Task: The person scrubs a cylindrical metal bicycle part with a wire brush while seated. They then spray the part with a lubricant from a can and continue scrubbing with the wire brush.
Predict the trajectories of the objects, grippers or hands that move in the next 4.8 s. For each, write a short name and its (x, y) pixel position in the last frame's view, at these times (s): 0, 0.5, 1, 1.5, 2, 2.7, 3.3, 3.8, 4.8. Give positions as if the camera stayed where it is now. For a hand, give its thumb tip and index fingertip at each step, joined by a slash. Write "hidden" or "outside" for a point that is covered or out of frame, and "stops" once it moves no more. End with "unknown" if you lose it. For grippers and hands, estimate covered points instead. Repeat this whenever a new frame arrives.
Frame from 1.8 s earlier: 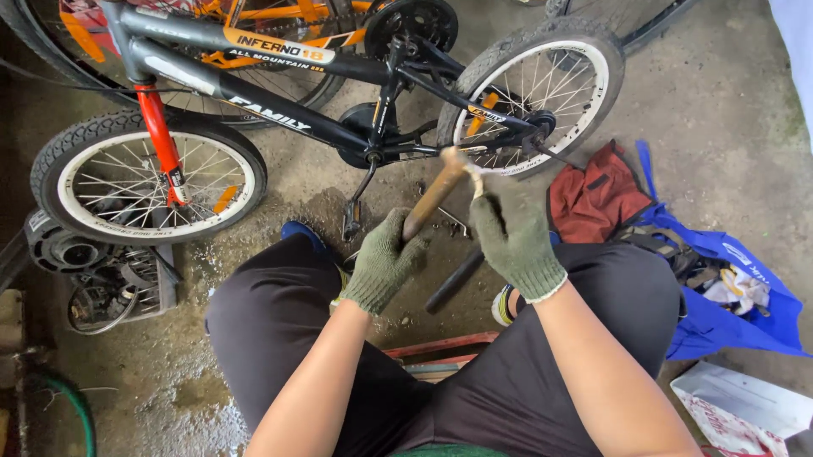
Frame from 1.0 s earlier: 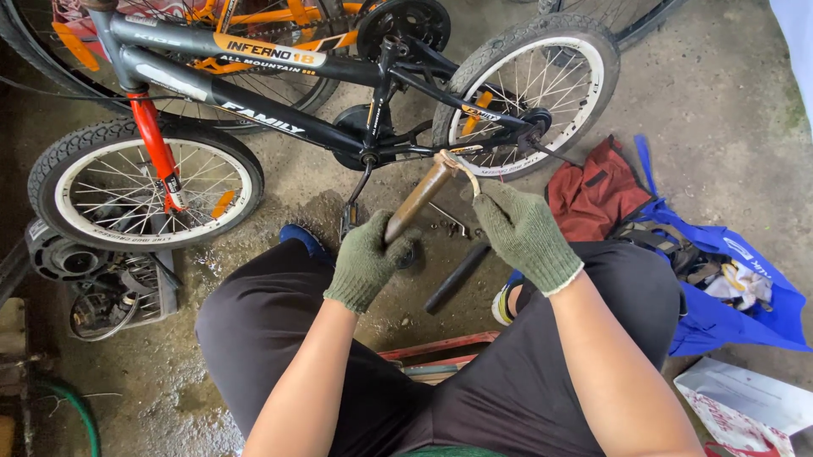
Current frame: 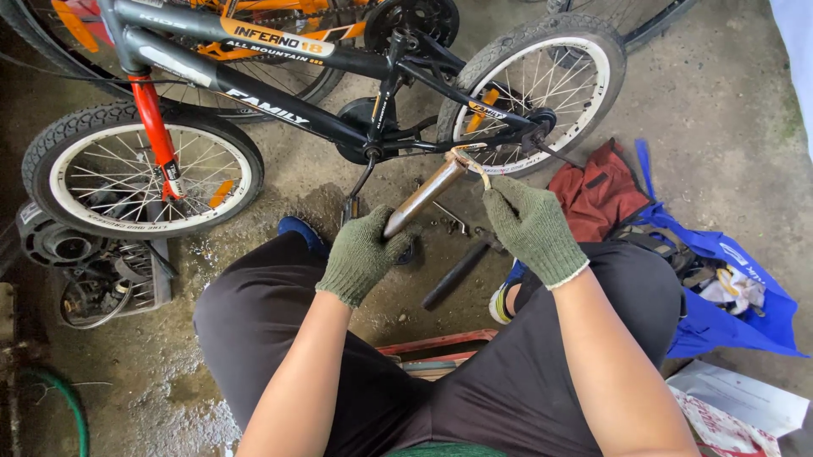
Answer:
rusty metal seat post tube: (420, 201) (421, 197) (427, 199) (424, 200) (423, 197) (402, 188) (390, 181) (404, 188) (395, 184)
left hand: (407, 234)/(390, 232) (412, 233)/(393, 229) (415, 234)/(398, 230) (413, 233)/(395, 230) (409, 232)/(394, 226) (401, 224)/(385, 220) (394, 212)/(374, 214) (398, 219)/(380, 219) (392, 215)/(374, 217)
right hand: (486, 194)/(488, 186) (484, 200)/(478, 196) (479, 194)/(483, 202) (478, 196)/(482, 196) (483, 193)/(485, 194) (487, 198)/(488, 193) (491, 194)/(493, 189) (487, 195)/(492, 194) (498, 204)/(498, 201)

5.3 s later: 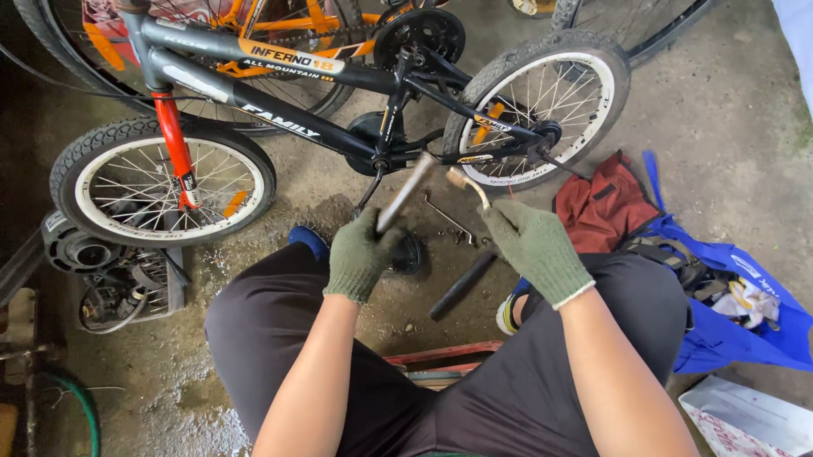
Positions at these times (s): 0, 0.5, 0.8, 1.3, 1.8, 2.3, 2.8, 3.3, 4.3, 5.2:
rusty metal seat post tube: (404, 196) (417, 210) (425, 209) (418, 199) (416, 196) (431, 204) (432, 204) (423, 203) (430, 202) (432, 206)
small wire brush: (476, 189) (478, 187) (499, 174) (498, 166) (475, 177) (458, 190) (455, 191) (457, 183) (471, 163) (494, 152)
left hand: (403, 229)/(383, 226) (410, 242)/(396, 231) (430, 244)/(421, 253) (430, 235)/(429, 249) (417, 228)/(424, 245) (425, 232)/(433, 252) (435, 238)/(432, 250) (428, 238)/(426, 251) (425, 234)/(431, 248) (434, 246)/(432, 247)
right hand: (487, 218)/(490, 210) (486, 220)/(488, 210) (502, 208)/(501, 193) (503, 189)/(502, 172) (487, 197)/(487, 186) (473, 204)/(474, 188) (472, 203)/(478, 187) (471, 198)/(474, 185) (488, 185)/(489, 171) (494, 172)/(498, 167)

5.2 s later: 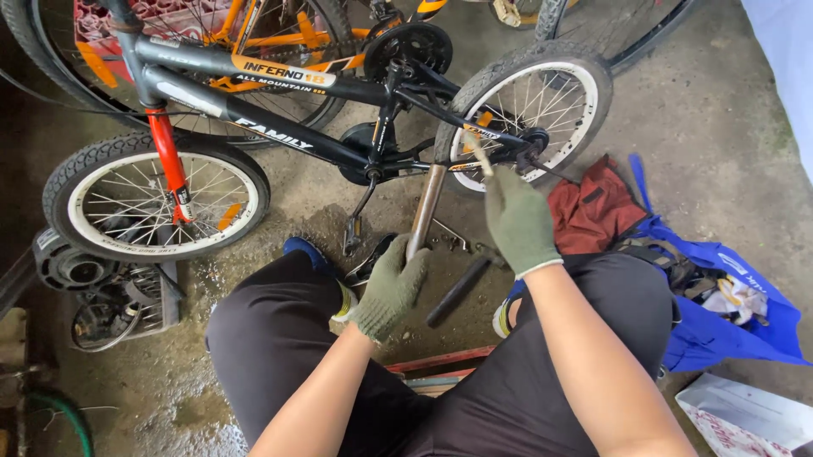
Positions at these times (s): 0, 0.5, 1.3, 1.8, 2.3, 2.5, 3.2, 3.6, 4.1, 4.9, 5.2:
rusty metal seat post tube: (426, 213) (416, 222) (406, 202) (407, 195) (416, 195) (417, 200) (422, 206) (419, 207) (397, 194) (403, 191) (408, 195)
small wire brush: (484, 161) (452, 205) (540, 170) (537, 201) (452, 200) (448, 206) (450, 207) (448, 208) (433, 195) (431, 199) (432, 204)
blue lubricant spray can with red straw: hidden hidden (504, 226) (504, 226) (504, 226) (504, 226) (501, 236) (494, 242) (515, 177) (511, 190) (517, 191)
left hand: (428, 252)/(426, 254) (421, 245)/(402, 235) (422, 240)/(407, 230) (425, 230)/(412, 232) (432, 223)/(418, 226) (433, 229)/(417, 231) (434, 238)/(428, 236) (434, 238)/(428, 233) (421, 226)/(412, 233) (420, 230)/(407, 233) (421, 234)/(407, 233)
right hand: (485, 180)/(489, 175) (459, 224)/(460, 213) (534, 198)/(536, 196) (522, 211)/(524, 216) (426, 213)/(429, 221) (416, 221)/(425, 222) (494, 245)/(512, 228) (493, 248)/(508, 236) (527, 178)/(551, 159) (511, 159)/(544, 130) (502, 179)/(540, 125)

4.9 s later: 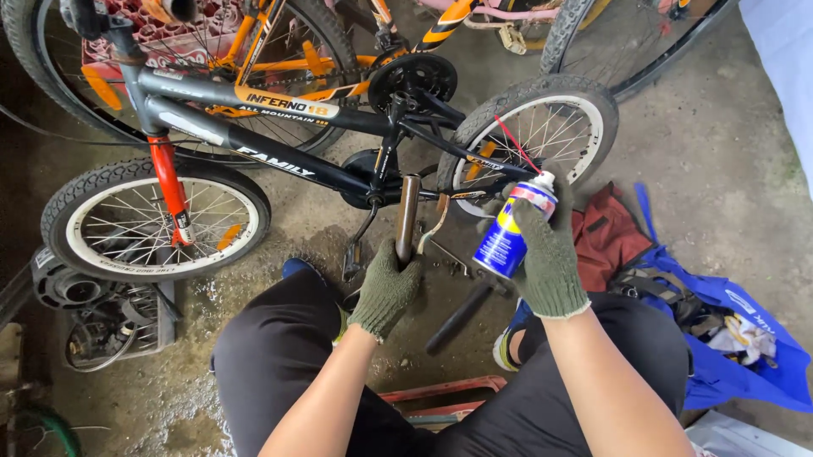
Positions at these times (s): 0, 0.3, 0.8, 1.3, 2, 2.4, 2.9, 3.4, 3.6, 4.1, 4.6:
rusty metal seat post tube: (406, 220) (412, 223) (417, 224) (422, 225) (422, 227) (423, 229) stops
small wire brush: (434, 228) (436, 233) (438, 238) (441, 239) (443, 241) stops
blue lubricant spray can with red straw: (514, 228) (521, 231) (497, 230) stops
right hand: (516, 199)/(550, 168) (506, 217)/(545, 165) (468, 232)/(483, 192) (472, 224)/(485, 187) (480, 224)/(480, 194) stops

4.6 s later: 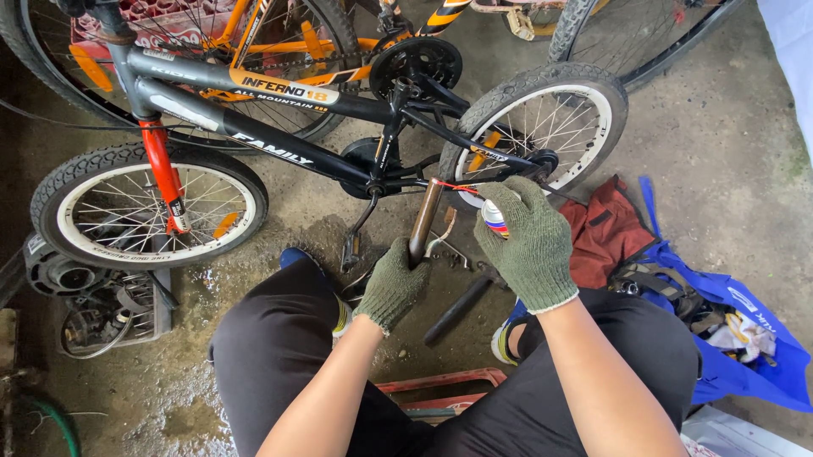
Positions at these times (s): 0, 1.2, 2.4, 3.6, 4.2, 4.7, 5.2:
rusty metal seat post tube: (424, 222) (420, 225) (431, 236) (434, 222) (402, 200) (420, 205) (418, 208)
small wire brush: (443, 236) (437, 238) (459, 245) (470, 228) (459, 186) (442, 204) (451, 196)
blue lubricant spray can with red straw: (495, 220) (514, 210) (534, 238) (496, 241) hidden hidden hidden
left hand: (427, 261)/(416, 255) (423, 260)/(413, 261) (438, 286)/(429, 271) (461, 258)/(448, 259) (403, 236)/(392, 237) (424, 247)/(410, 240) (428, 252)/(414, 241)
right hand: (484, 210)/(480, 185) (491, 210)/(510, 172) (527, 245)/(559, 221) (443, 242)/(445, 241) (470, 215)/(467, 196) (461, 222)/(460, 206) (472, 218)/(467, 208)

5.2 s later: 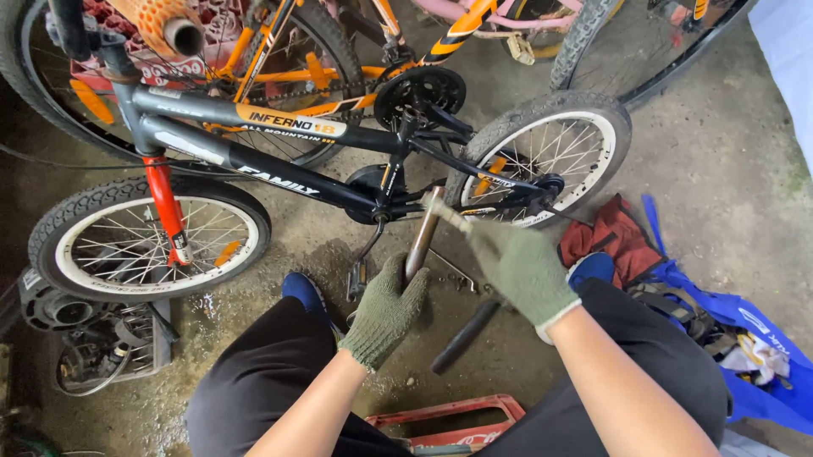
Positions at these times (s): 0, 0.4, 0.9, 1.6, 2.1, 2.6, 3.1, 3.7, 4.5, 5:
rusty metal seat post tube: (423, 234) (419, 232) (420, 235) (417, 226) (416, 225) (415, 226) (420, 227) (420, 218) (422, 222) (420, 226)
small wire brush: (456, 221) (448, 227) (462, 206) (440, 228) (459, 200) (438, 232) (462, 201) (464, 201) (467, 204) (448, 230)
left hand: (435, 278)/(420, 266) (431, 273)/(421, 267) (424, 269)/(425, 269) (420, 270)/(415, 276) (402, 276)/(413, 281) (422, 269)/(419, 281) (430, 265)/(417, 276) (418, 256)/(406, 250) (412, 260)/(399, 248) (410, 262)/(396, 247)
right hand: (478, 243)/(473, 233) (469, 246)/(468, 233) (479, 236)/(480, 220) (467, 245)/(459, 238) (468, 218)/(470, 203) (463, 250)/(457, 232) (480, 225)/(481, 206) (485, 226)/(483, 220) (483, 230)/(486, 217) (475, 267)/(481, 262)

